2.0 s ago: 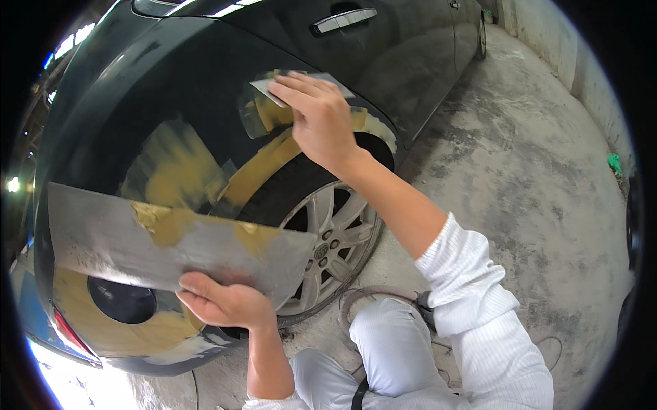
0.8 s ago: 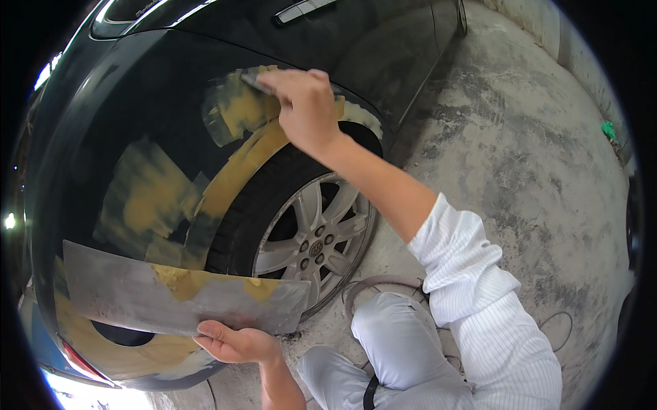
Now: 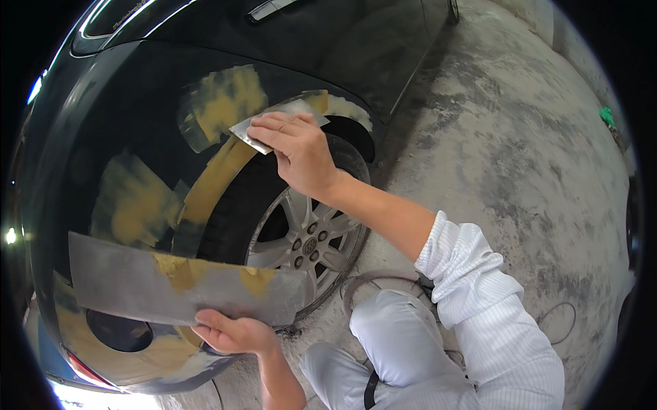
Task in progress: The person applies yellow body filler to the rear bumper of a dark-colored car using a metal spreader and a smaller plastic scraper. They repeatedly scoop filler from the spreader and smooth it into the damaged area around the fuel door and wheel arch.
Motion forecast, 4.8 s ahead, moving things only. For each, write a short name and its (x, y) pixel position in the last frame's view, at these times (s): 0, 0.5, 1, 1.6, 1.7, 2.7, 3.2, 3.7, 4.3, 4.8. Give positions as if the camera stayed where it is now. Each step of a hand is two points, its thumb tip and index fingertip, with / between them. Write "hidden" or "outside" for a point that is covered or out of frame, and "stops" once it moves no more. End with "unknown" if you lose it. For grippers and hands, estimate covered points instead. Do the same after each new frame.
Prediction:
large metal filler plate: (185, 287) (203, 238) (237, 245) (238, 246) (240, 244) (250, 242) (254, 245) (253, 244) (254, 248) (250, 250)
small gray scraper: (277, 125) (329, 216) (351, 111) (333, 125) (335, 131) (349, 127) (338, 124) (349, 105) (348, 129) (356, 112)
left hand: (195, 316)/(203, 302) (225, 276)/(234, 265) (263, 266)/(246, 258) (269, 265)/(249, 259) (274, 262)/(252, 256) (285, 262)/(269, 260) (287, 265)/(274, 264) (281, 263)/(268, 262) (285, 264)/(265, 264) (283, 268)/(261, 263)
right hand: (276, 139)/(251, 129) (332, 247)/(310, 231) (348, 123)/(344, 104) (324, 138)/(318, 121) (327, 145)/(319, 127) (340, 135)/(337, 121) (331, 135)/(324, 119) (347, 115)/(339, 98) (341, 139)/(337, 126) (352, 121)/(347, 105)

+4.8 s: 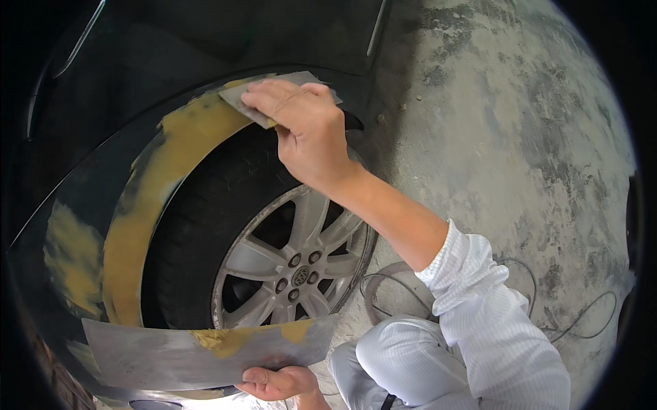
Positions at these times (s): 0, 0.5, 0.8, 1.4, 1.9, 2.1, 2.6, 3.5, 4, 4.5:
large metal filler plate: (207, 357) (224, 343) (225, 343) (224, 346) (252, 332) (255, 330) (254, 327) (238, 327) (232, 227) (220, 227)
small gray scraper: (277, 98) (298, 98) (292, 101) (300, 87) (335, 105) (314, 86) (338, 102) (336, 107) (370, 200) (346, 223)
left hand: (243, 375)/(229, 355) (262, 365)/(252, 344) (264, 360)/(244, 345) (265, 363)/(248, 347) (299, 352)/(272, 332) (302, 349)/(274, 333) (303, 345)/(281, 327) (280, 344)/(261, 326) (282, 280)/(264, 261) (271, 272)/(263, 260)
right hand: (281, 114)/(248, 100) (298, 117)/(277, 100) (294, 119)/(267, 106) (306, 97)/(286, 83) (330, 120)/(309, 104) (319, 99)/(303, 84) (333, 115)/(319, 99) (332, 118)/(320, 102) (363, 226)/(353, 206) (359, 222)/(342, 202)

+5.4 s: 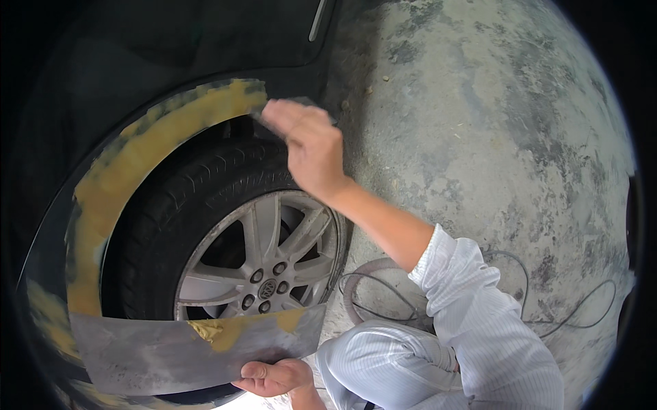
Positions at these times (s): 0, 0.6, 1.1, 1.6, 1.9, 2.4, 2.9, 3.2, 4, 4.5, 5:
large metal filler plate: (197, 354) (197, 355) (196, 354) (194, 346) (196, 350) (160, 308) (159, 363) (170, 362) (157, 383) outside outside
small gray scraper: (287, 118) (293, 95) (298, 92) (305, 97) (292, 120) (326, 233) (277, 113) (282, 88) (241, 362) outside outside
left hand: (239, 373)/(222, 355) (240, 372)/(218, 356) (235, 369)/(218, 357) (235, 364)/(220, 350) (230, 367)/(215, 353) (182, 340)/(185, 312) (188, 380)/(194, 359) (199, 380)/(200, 361) outside/(193, 387) outside outside
right hand: (280, 126)/(260, 116) (295, 99)/(283, 87) (301, 101)/(291, 89) (302, 99)/(292, 87) (292, 119)/(278, 109) (339, 226)/(300, 217) (280, 125)/(254, 108) (290, 99)/(274, 84) (264, 378)/(228, 379) outside outside

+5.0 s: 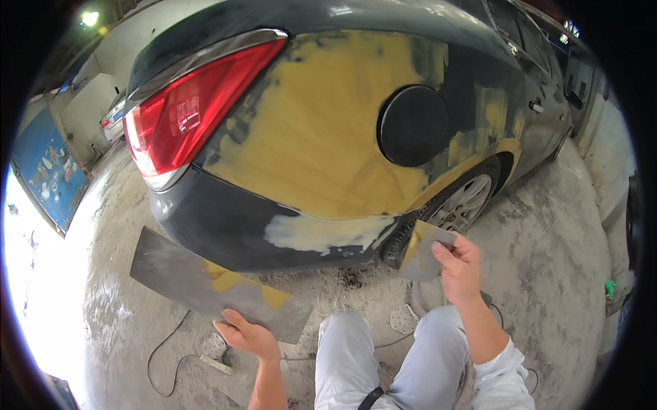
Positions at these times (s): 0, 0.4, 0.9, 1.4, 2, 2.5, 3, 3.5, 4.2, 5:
large metal filler plate: (216, 289) (190, 227) (149, 202) (177, 177) (163, 188) (143, 183) (146, 184) (150, 190) (149, 181) (193, 233)
small gray scraper: (426, 251) (424, 238) (419, 225) (388, 300) (296, 235) (269, 217) (266, 218) (257, 236) (265, 257) (237, 289)
left hand: (224, 312)/(231, 309) (190, 253)/(194, 241) (142, 213)/(148, 205) (157, 188)/(172, 179) (133, 180)/(149, 166) (122, 175)/(136, 162) (127, 175)/(137, 160) (121, 174)/(137, 164) (125, 173)/(137, 153) (189, 273)/(201, 280)
right hand: (435, 247)/(432, 237) (439, 231)/(438, 224) (432, 222)/(436, 219) (405, 300)/(413, 302) (294, 248)/(293, 232) (259, 226)/(253, 207) (261, 225)/(253, 207) (249, 242)/(238, 228) (248, 264)/(243, 255) (234, 297)/(225, 285)

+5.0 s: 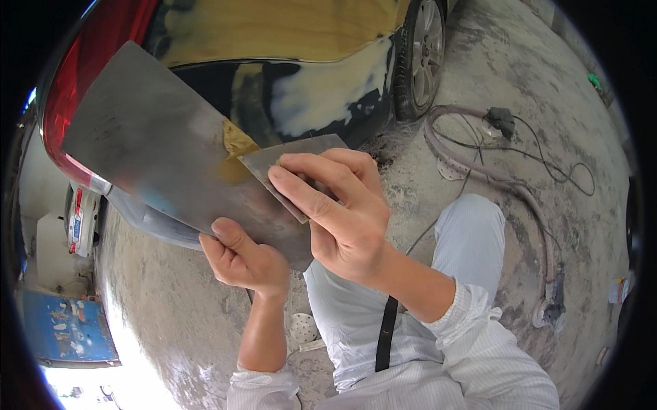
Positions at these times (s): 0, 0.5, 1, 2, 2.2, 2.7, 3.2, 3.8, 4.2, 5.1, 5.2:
large metal filler plate: (185, 164) (148, 169) (115, 195) (137, 206) (137, 208) (129, 201) (114, 192) (114, 199) (130, 211) (109, 199) (109, 199)
small gray scraper: (298, 172) (309, 132) (303, 87) (290, 117) (290, 132) (301, 164) (364, 109) (322, 85) (316, 106) (341, 138) (349, 118)
left hand: (213, 223)/(237, 230) (136, 204)/(154, 201) (94, 210)/(102, 190) (90, 215)/(108, 194) (90, 216)/(105, 195) (89, 209)/(103, 190) (92, 203)/(99, 188) (91, 205)/(99, 192) (88, 215)/(100, 197) (87, 206)/(100, 191) (87, 206)/(99, 190)
right hand: (299, 199)/(277, 171) (314, 158)/(296, 129) (294, 106)/(278, 80) (284, 133)/(262, 120) (280, 150)/(262, 138) (291, 186)/(275, 176) (360, 131)/(359, 103) (317, 102)/(306, 76) (314, 121)/(295, 103) (333, 156)/(321, 141) (340, 137)/(329, 119)

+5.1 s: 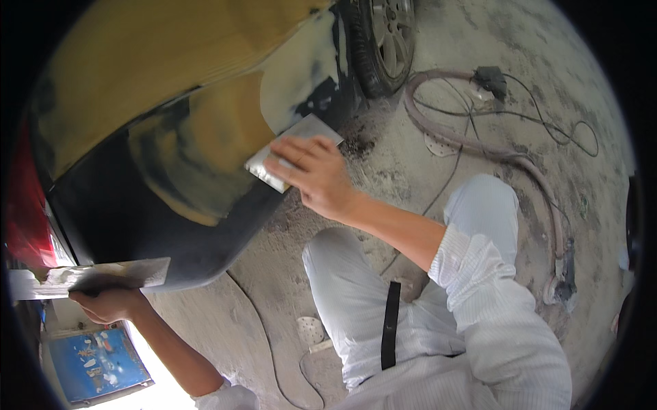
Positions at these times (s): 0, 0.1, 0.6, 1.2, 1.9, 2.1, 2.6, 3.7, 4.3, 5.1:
large metal filler plate: (87, 279) (87, 279) (90, 283) (92, 285) (180, 274) (167, 285) (193, 313) (204, 283) (214, 195) (185, 285)
small gray scraper: (293, 152) (295, 128) (269, 88) (292, 147) (314, 239) (314, 140) (301, 65) (336, 152) (334, 181) (234, 288)
left hand: (71, 296)/(78, 272) (71, 297)/(77, 272) (72, 299)/(77, 278) (71, 297)/(80, 277) (172, 310)/(176, 279) (163, 315)/(165, 286) (198, 336)/(197, 315) (208, 309)/(215, 291) (297, 265)/(309, 269) (212, 324)/(227, 309)
right hand: (289, 175)/(267, 164) (291, 152)/(268, 139) (267, 111)/(242, 97) (292, 169)/(270, 162) (332, 228)/(294, 224) (348, 146)/(311, 137) (300, 83)/(280, 72) (349, 159)/(336, 145) (336, 166)/(341, 141) (266, 304)/(219, 307)

